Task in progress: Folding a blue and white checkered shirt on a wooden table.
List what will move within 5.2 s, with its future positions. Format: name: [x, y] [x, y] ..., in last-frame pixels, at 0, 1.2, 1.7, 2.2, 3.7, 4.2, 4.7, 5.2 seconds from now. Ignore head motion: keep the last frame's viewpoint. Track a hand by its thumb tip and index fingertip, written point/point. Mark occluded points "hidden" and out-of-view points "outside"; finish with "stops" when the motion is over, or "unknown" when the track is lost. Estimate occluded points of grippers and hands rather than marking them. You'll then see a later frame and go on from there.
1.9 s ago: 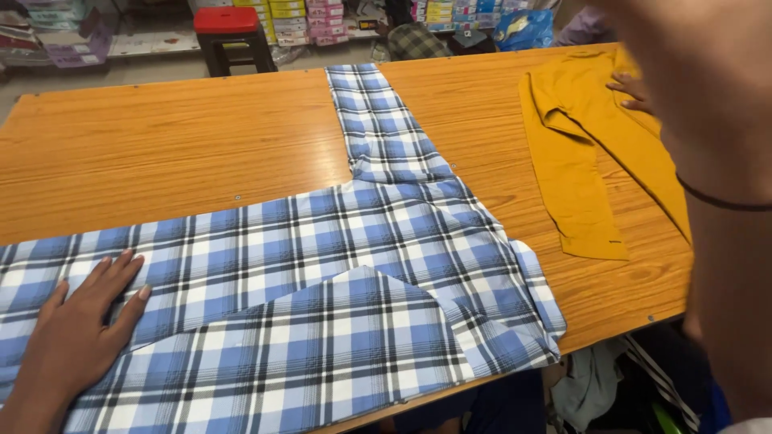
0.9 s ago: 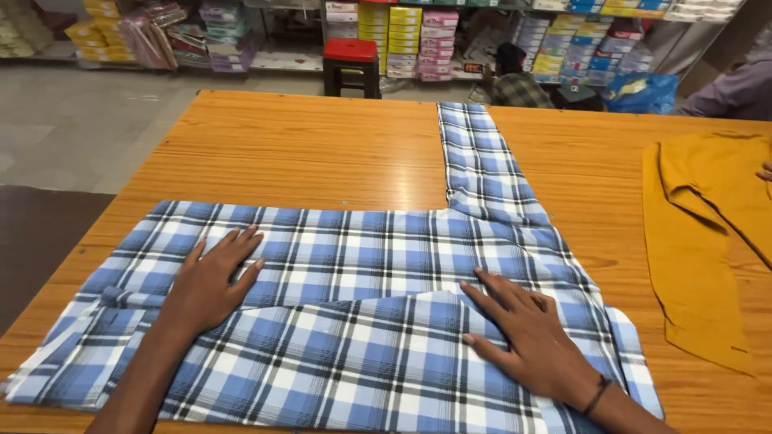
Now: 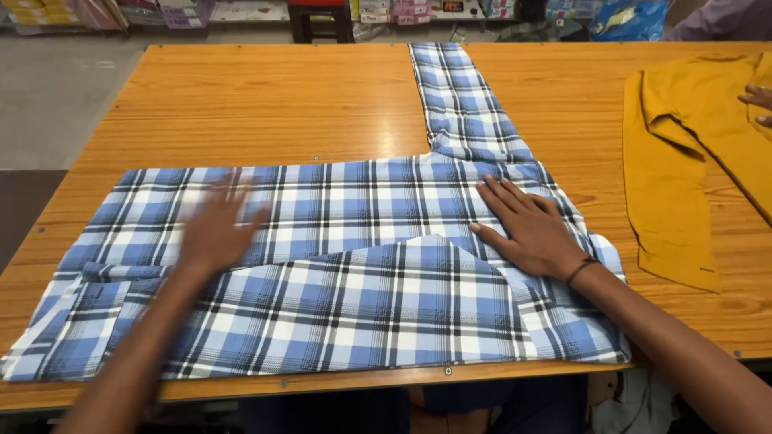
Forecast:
left hand: [268, 208]/[252, 178] [210, 191]/[187, 165] [252, 191]/[234, 163] [220, 183]/[195, 159] [228, 274]/[206, 228] [438, 210]/[447, 173] [175, 198]/[159, 169] [175, 188]/[161, 165]
right hand: [476, 230]/[481, 185] [450, 217]/[447, 177] [448, 215]/[448, 177] [449, 217]/[449, 178] [455, 220]/[455, 181] stops

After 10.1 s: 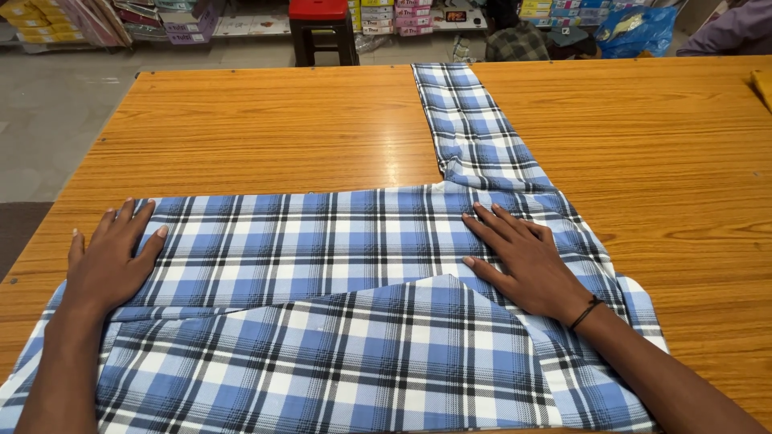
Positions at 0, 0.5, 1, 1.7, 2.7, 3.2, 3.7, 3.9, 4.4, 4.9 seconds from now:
blue and white checkered shirt: [357, 280] [357, 280] [357, 280] [357, 280] [357, 280] [357, 280] [357, 280] [356, 270] [370, 262] [367, 260]
left hand: [162, 234]/[148, 207] [163, 234]/[147, 207] [69, 249]/[67, 231] [429, 297]/[431, 248] [392, 411]/[387, 350] [430, 422]/[416, 355] outside/[401, 395] outside/[360, 410] [359, 409]/[384, 387] [403, 416]/[424, 397]
right hand: [469, 264]/[468, 219] [470, 263]/[468, 219] [471, 263]/[468, 218] [487, 249]/[481, 211] [482, 253]/[482, 212] [475, 338]/[453, 274] outside/[433, 377] outside/[438, 380] [499, 398]/[486, 362] [500, 416]/[480, 390]

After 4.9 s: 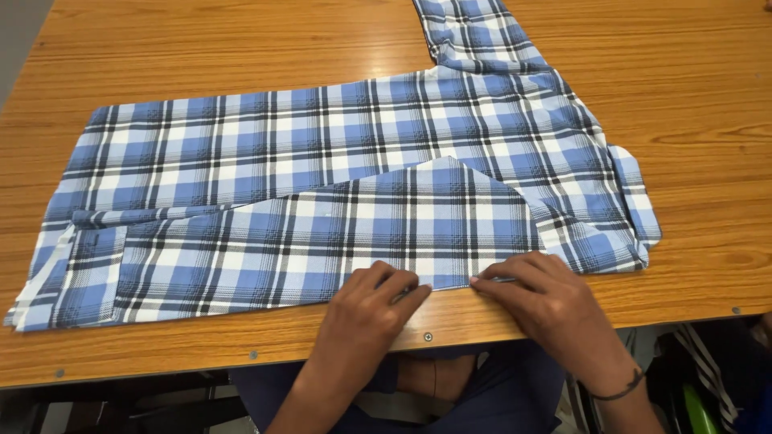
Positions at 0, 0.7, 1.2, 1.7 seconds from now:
left hand: [405, 306]/[425, 287] [273, 315]/[284, 296] [154, 315]/[158, 299] [125, 313]/[121, 295]
right hand: [497, 300]/[479, 278] [548, 287]/[544, 275] [540, 289]/[556, 278] [436, 312]/[438, 286]

